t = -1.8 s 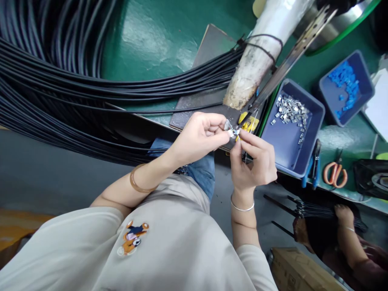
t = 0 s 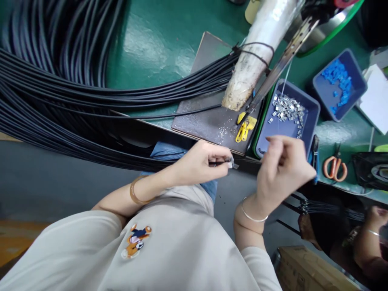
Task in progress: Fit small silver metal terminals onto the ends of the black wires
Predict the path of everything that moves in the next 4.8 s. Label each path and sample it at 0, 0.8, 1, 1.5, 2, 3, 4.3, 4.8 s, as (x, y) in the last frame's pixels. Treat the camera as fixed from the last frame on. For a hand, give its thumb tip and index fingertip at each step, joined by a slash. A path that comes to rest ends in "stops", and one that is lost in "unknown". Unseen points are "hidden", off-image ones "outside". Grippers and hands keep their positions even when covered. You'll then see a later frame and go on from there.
black cable with silver connector: (230, 164) (184, 145) (177, 138) (189, 140) (229, 138) (233, 137) (232, 131) (233, 129)
yellow clamp jig: (245, 125) (267, 131) (243, 131) (248, 133) (244, 128) stops
thin silver solder wire: (276, 129) hidden hidden hidden (266, 138) (238, 141) (239, 137) (239, 137)
left hand: (227, 167)/(225, 172) (182, 146)/(179, 147) (174, 141)/(172, 140) (189, 141)/(185, 142) (231, 137)/(221, 143) (231, 139)/(228, 142) (230, 135)/(229, 137) (232, 133)/(230, 136)
right hand: (271, 137)/(264, 138) (252, 140)/(260, 156) (238, 143)/(249, 156) (242, 142)/(254, 158) (258, 135)/(260, 141) (238, 148)/(240, 146) (238, 144)/(240, 145) (238, 143)/(239, 144)

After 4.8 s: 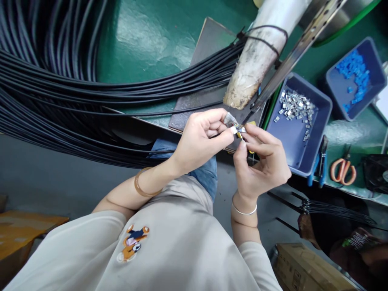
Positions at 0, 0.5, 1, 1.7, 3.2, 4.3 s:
black cable with silver connector: (235, 130) (234, 138) (232, 142) (235, 138) (237, 132) (235, 151)
left hand: (234, 134)/(232, 137) (232, 140)/(228, 144) (232, 143)/(226, 150) (230, 140)/(228, 148) (234, 134)/(230, 145) (231, 151)/(233, 156)
right hand: (240, 145)/(242, 147) (241, 145)/(244, 146) (236, 152)/(238, 154) (240, 146)/(242, 147) (239, 141)/(241, 143) (250, 142)/(257, 146)

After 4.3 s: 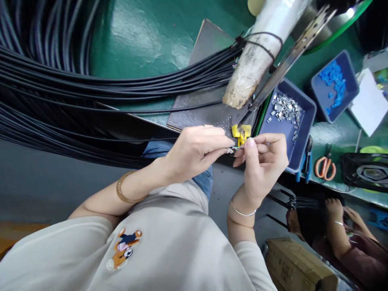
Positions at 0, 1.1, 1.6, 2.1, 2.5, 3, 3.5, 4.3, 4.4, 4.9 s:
black cable with silver connector: (233, 149) (231, 145) (231, 145) (229, 140) (229, 144) (231, 151) (231, 151) (234, 135) (235, 133) (235, 131)
left hand: (230, 148)/(231, 153) (233, 149)/(226, 154) (230, 149)/(225, 155) (228, 145)/(223, 151) (227, 147)/(230, 149) (228, 151)/(226, 155) (230, 154)/(224, 155) (235, 137)/(226, 141) (236, 135)/(229, 139) (237, 133)/(231, 139)
right hand: (247, 140)/(253, 144) (236, 147)/(236, 151) (240, 147)/(242, 146) (232, 149)/(229, 142) (233, 151)/(237, 143) (243, 153)/(251, 145) (248, 151)/(246, 149) (237, 146)/(242, 146) (237, 145)/(242, 145) (236, 143)/(241, 143)

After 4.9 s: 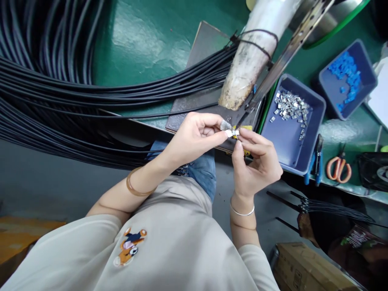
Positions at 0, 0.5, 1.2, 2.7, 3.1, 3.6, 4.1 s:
left hand: (235, 135)/(228, 141) (234, 133)/(228, 138) (233, 135)/(229, 140) (231, 138)/(232, 140) (229, 140)/(225, 147) (231, 134)/(232, 138) (232, 133)/(235, 135)

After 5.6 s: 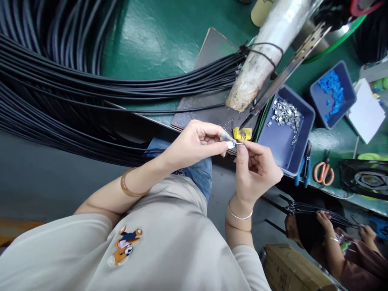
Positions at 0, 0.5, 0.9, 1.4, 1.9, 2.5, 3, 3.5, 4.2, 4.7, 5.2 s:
black cable with silver connector: (233, 144) (233, 142) (234, 142) (237, 132) (238, 131) (231, 145) (207, 150) hidden hidden hidden hidden
black cable: (142, 112) (142, 112) (142, 112) (142, 112) (142, 112) (142, 112) (142, 112) (127, 115) (145, 160) (159, 157) (159, 157)
thin silver solder wire: (239, 143) (241, 142) (240, 142) (243, 138) (242, 135) (258, 148) (280, 152) (274, 122) (282, 134) (252, 145) (242, 147)
left hand: (234, 146)/(228, 152) (235, 147)/(228, 154) (232, 146)/(226, 152) (237, 134)/(232, 140) (238, 133)/(234, 139) (228, 147)/(222, 151) (208, 154)/(211, 153) (202, 124)/(203, 121) (221, 144)/(218, 147) (232, 150)/(229, 149) (232, 148)/(223, 155)
right hand: (238, 148)/(240, 142) (241, 145)/(240, 139) (239, 147)/(240, 139) (241, 145)/(246, 142) (239, 140)/(241, 138) (238, 155)/(239, 156) (294, 154)/(300, 154) (273, 129)/(270, 130) (277, 137)/(284, 145) (251, 151)/(254, 152) (243, 153)/(246, 154)

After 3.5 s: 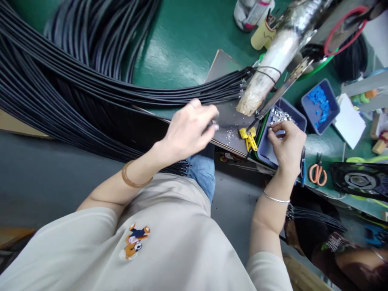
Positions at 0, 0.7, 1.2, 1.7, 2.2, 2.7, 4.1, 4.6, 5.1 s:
black cable: (152, 116) (165, 155) (176, 153) (176, 153) (180, 153) (169, 156) (177, 154) stops
thin silver solder wire: (273, 127) (281, 136) (258, 143) (249, 144) (271, 148) (263, 149) (249, 142) (245, 145) (271, 146)
left hand: (215, 125)/(215, 123) (231, 142)/(228, 145) (240, 148)/(237, 147) (240, 145)/(232, 152) (244, 151)/(242, 153) (234, 147)/(229, 151) (243, 162)/(237, 162) (246, 157)/(228, 162) (239, 152)/(237, 153)
right hand: (272, 133)/(270, 133) (276, 138)/(282, 145) (256, 148)/(259, 149) (250, 150)/(252, 150) (275, 154)/(280, 155) (265, 155)/(266, 152) (245, 154)/(244, 157) (240, 154)/(241, 151) (270, 152)/(268, 155)

